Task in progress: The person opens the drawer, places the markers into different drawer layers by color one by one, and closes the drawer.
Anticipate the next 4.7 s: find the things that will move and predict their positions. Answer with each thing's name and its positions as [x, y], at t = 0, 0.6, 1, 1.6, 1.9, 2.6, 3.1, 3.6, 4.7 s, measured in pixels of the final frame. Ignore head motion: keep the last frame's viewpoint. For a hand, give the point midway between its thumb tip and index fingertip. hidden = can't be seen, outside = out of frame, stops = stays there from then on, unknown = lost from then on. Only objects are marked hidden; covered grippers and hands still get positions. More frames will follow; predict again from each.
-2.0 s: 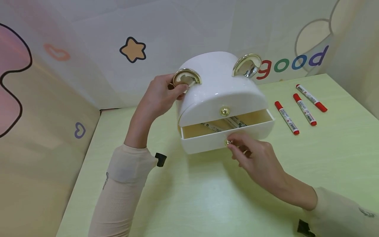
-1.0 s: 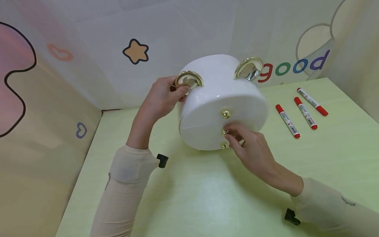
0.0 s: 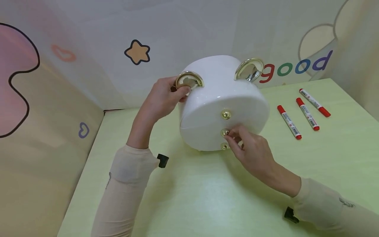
white bottom drawer with gold knob: [221, 145] [220, 146] [219, 146] [218, 145] [219, 146] [228, 152] [231, 159] [232, 162] [232, 163]
right hand: [227, 137] [224, 146] [222, 146] [221, 146] [221, 147] [228, 167] [231, 179] [231, 185] [233, 189]

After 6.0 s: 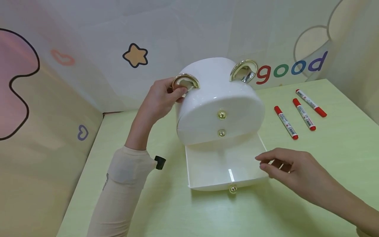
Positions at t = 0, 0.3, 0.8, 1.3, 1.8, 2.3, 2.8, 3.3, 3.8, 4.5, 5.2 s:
right hand: [257, 163] [271, 145] [288, 125] [295, 117] [291, 118] [286, 120] [282, 123] [281, 124] [281, 125] [283, 126] [286, 125]

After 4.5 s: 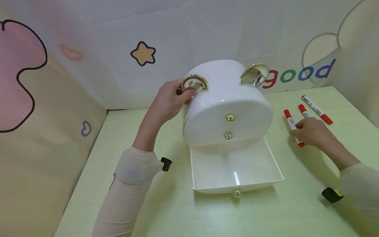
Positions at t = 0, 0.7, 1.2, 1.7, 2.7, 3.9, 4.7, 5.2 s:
white marker with red cap: [294, 128] [299, 130] [305, 140] [301, 155] [276, 171] [243, 160] [229, 166] [229, 166]
right hand: [289, 131] [292, 131] [296, 138] [290, 152] [267, 164] [239, 158] [233, 156] [244, 151]

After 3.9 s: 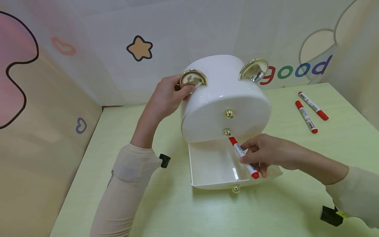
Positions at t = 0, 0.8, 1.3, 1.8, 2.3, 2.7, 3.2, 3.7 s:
white marker with red cap: [243, 157] [230, 162] stops
right hand: [237, 155] [231, 153] [242, 148] [263, 135] [285, 125] [296, 116] [310, 106] [316, 106]

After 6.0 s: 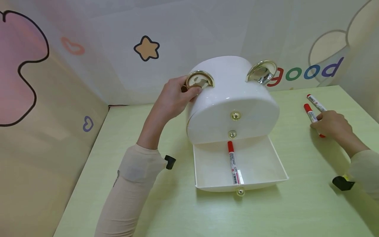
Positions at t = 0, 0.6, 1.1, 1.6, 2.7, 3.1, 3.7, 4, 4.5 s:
white marker with red cap: hidden hidden [315, 128] [314, 136] [306, 156] [293, 166] [278, 164] [267, 161] [260, 159]

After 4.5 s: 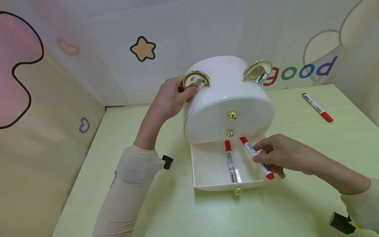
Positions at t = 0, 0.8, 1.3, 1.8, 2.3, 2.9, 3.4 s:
white marker with red cap: [256, 157] [223, 164] stops
right hand: [249, 155] [246, 151] [259, 141] [284, 126] [302, 113] [320, 101] [331, 100]

